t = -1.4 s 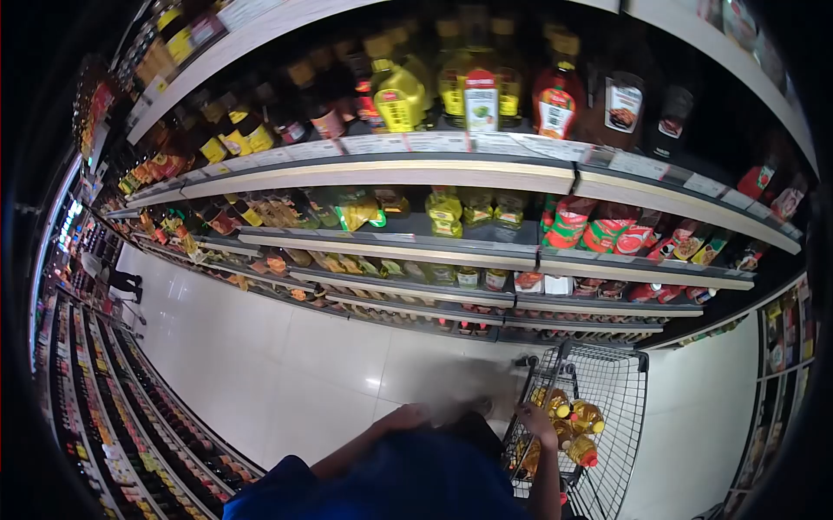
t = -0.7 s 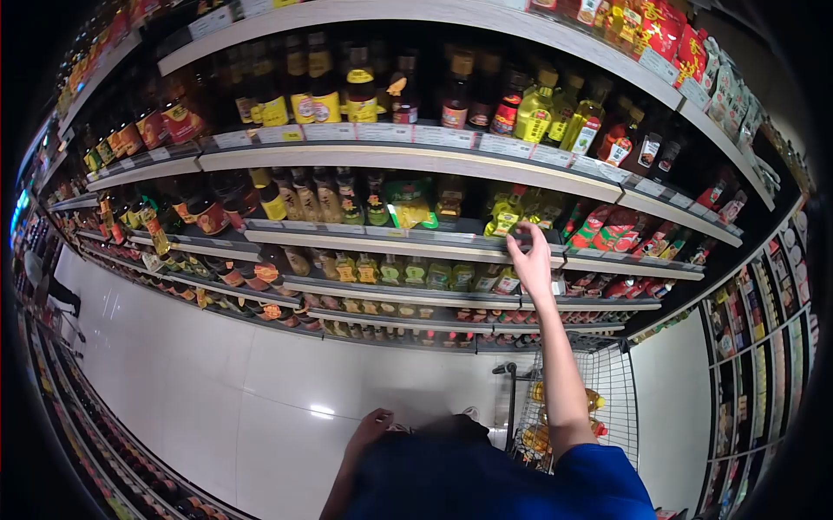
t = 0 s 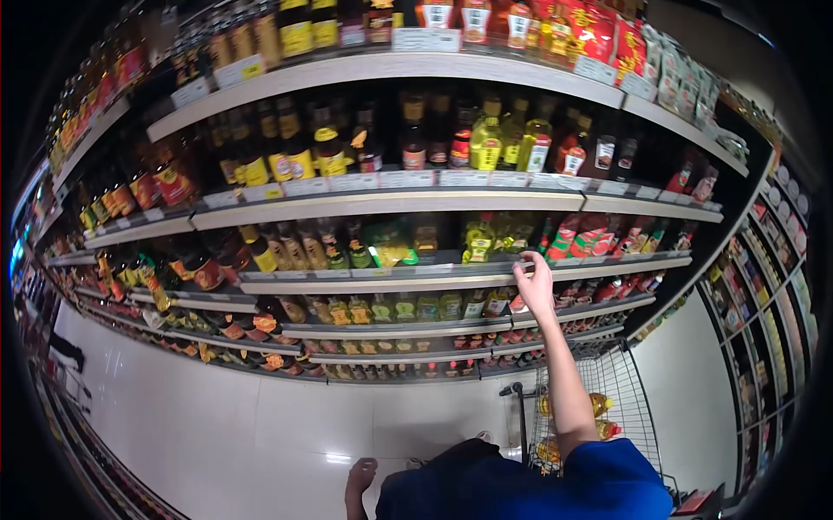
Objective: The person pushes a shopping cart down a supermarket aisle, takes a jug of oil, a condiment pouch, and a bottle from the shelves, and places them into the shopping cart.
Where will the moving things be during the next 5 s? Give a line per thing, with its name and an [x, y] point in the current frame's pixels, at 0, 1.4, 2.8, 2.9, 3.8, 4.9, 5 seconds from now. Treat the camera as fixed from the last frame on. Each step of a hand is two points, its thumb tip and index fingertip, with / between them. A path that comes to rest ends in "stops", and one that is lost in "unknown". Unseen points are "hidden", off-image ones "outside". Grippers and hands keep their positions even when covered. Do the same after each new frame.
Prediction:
red and green ketchup pouch: [562, 239] [567, 237] [438, 377] [449, 371] [551, 342] [547, 371] [573, 374]
left hand: [375, 463]/[372, 461] [440, 451]/[431, 446] [439, 420]/[445, 414] [445, 411]/[451, 407] [522, 371]/[539, 387] [512, 376]/[503, 386] [518, 383]/[514, 392]
right hand: [518, 265]/[525, 255] [560, 246]/[575, 236] [432, 370]/[424, 361] [445, 364]/[434, 355] [560, 336]/[551, 334] [571, 361]/[564, 362] [588, 370]/[582, 370]

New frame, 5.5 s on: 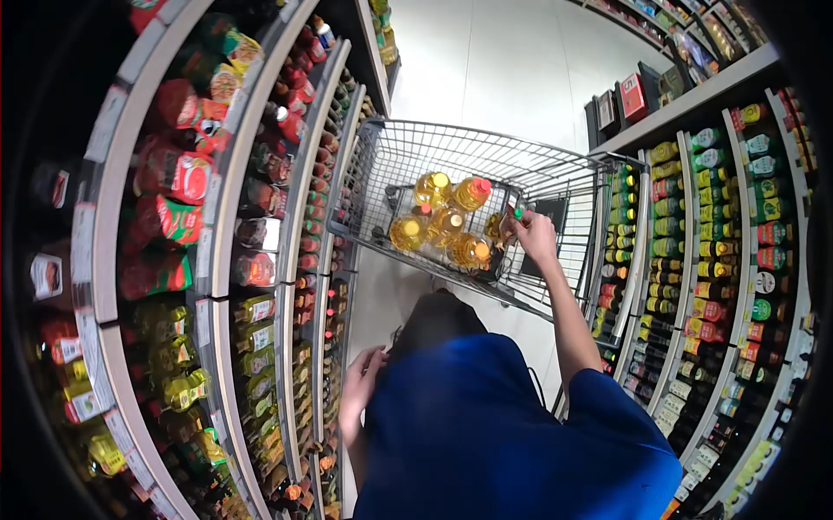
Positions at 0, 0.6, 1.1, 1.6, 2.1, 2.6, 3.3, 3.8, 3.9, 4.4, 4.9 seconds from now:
wire shopping cart: [475, 208] [475, 208] [475, 208] [475, 220] [481, 236] [490, 218] [503, 231] [491, 248] [489, 252] [490, 319] [467, 383]
left hand: [380, 355]/[383, 347] [422, 338]/[421, 332] [434, 356]/[434, 351] [430, 413]/[429, 403] [449, 447]/[449, 437] [487, 434]/[485, 424] [574, 416]/[563, 407] [556, 457]/[548, 447] [549, 470]/[542, 461] [513, 511]/[510, 504] [490, 519]/[487, 510]
right hand: [514, 221]/[519, 224] [507, 233]/[509, 236] [484, 251]/[488, 253] [501, 291]/[503, 295] [557, 297]/[560, 292] [618, 269]/[608, 260] [632, 267]/[632, 265] [618, 288]/[619, 283] [612, 296]/[614, 288] [570, 377]/[575, 364] [505, 446]/[513, 443]

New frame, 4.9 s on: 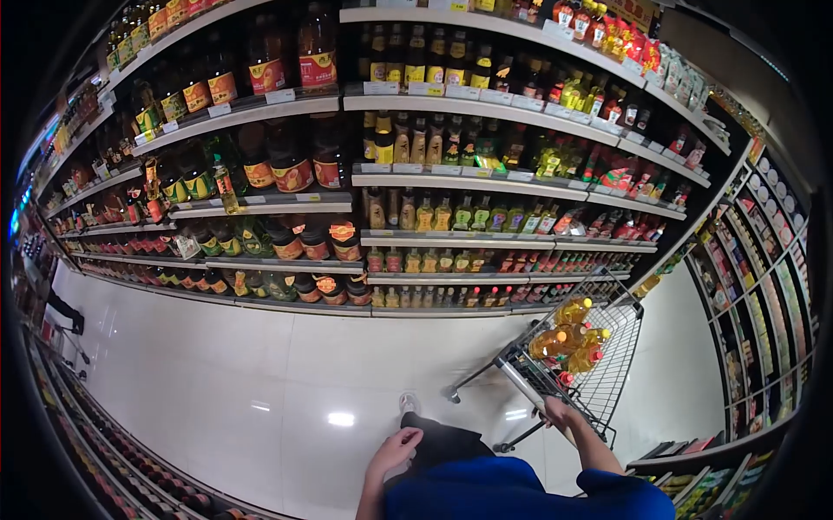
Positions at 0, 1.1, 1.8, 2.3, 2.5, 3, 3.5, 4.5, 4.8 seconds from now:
wire shopping cart: [579, 348] [531, 314] [505, 294] [521, 298] [535, 301] [573, 308] [597, 308] [640, 299] [653, 301]
left hand: [419, 435]/[419, 432] [409, 317]/[412, 317] [377, 261]/[385, 240] [412, 276]/[428, 260] [420, 278]/[436, 267] [461, 293]/[474, 290] [506, 300]/[511, 298] [589, 340]/[595, 339] [624, 341]/[628, 341]
right hand: [539, 404]/[534, 416] [468, 390]/[465, 412] [430, 358]/[431, 385] [426, 377]/[439, 391] [439, 386]/[451, 396] [500, 394]/[510, 398] [550, 387]/[556, 390] [589, 348]/[597, 345] [611, 360]/[623, 355]

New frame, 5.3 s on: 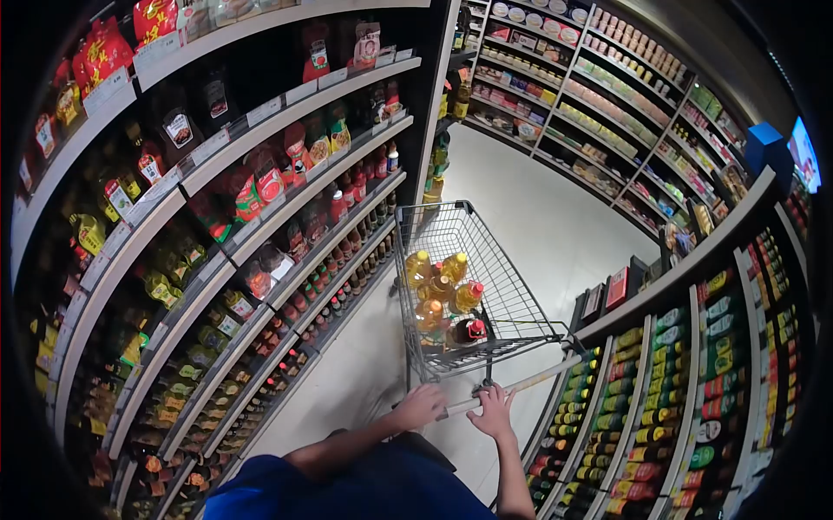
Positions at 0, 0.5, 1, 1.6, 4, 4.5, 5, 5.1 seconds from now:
wire shopping cart: [462, 292] [481, 280] [480, 270] [465, 260] [462, 254] stops
green and yellow soybean paste pouch: [361, 114] [361, 114] [361, 114] [361, 114] [351, 130] [328, 205] [313, 201] [309, 201]
left hand: [442, 406]/[443, 404] [477, 381]/[478, 375] [443, 370]/[442, 369] [352, 311]/[352, 310] unknown
right hand: [469, 412]/[477, 398] [508, 377]/[510, 377] [507, 361]/[512, 362] [479, 292]/[489, 294] [347, 147]/[371, 131] [328, 227]/[343, 208] [314, 213]/[313, 213] [310, 213]/[307, 211]

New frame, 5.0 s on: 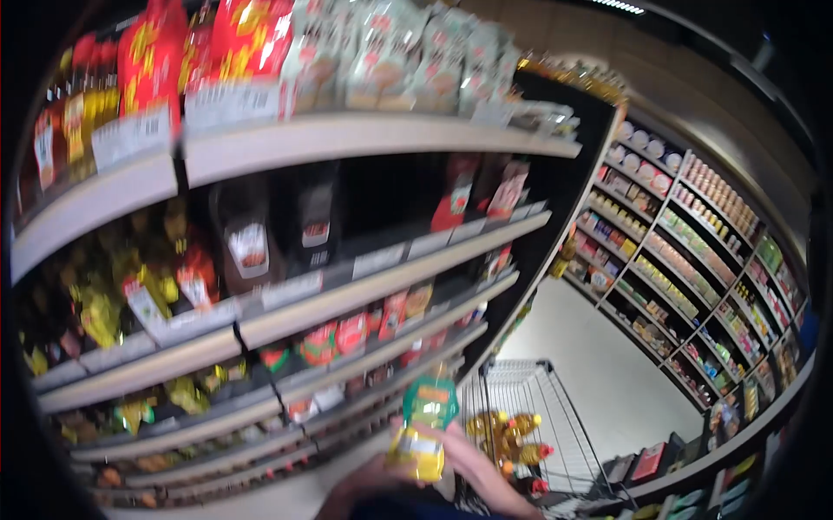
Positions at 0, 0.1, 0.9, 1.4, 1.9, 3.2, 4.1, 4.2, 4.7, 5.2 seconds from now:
green and yellow soybean paste pouch: [424, 424] [423, 425] [383, 437] [342, 452] [361, 425] [522, 422] [501, 465] [505, 469] hidden hidden
left hand: [416, 465]/[427, 464] [417, 467]/[423, 463] [383, 478]/[385, 472] [327, 497]/[365, 482] [318, 458]/[366, 447] [412, 460]/[415, 458] [388, 466]/[391, 461] [382, 462]/[386, 457] [352, 448]/[358, 444] [268, 427]/[318, 403]
right hand: [416, 427]/[409, 414] [413, 429]/[404, 414] [358, 444]/[350, 427] [365, 451]/[334, 424] [346, 445]/[351, 401] [527, 429]/[531, 436] [495, 461]/[506, 461] [484, 475]/[496, 473] [482, 484]/[494, 477] [482, 488]/[495, 475]

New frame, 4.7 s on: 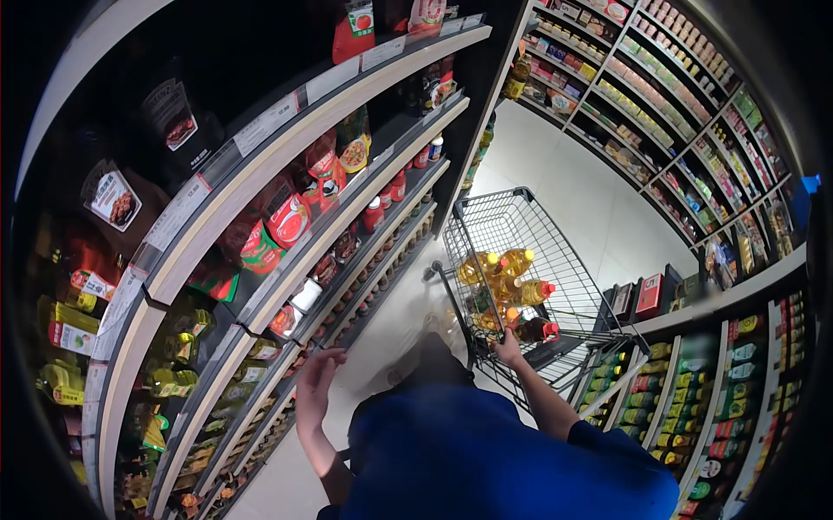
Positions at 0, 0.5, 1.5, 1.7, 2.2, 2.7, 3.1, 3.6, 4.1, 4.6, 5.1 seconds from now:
left hand: [332, 361]/[338, 352] [225, 389]/[261, 333] outside unknown

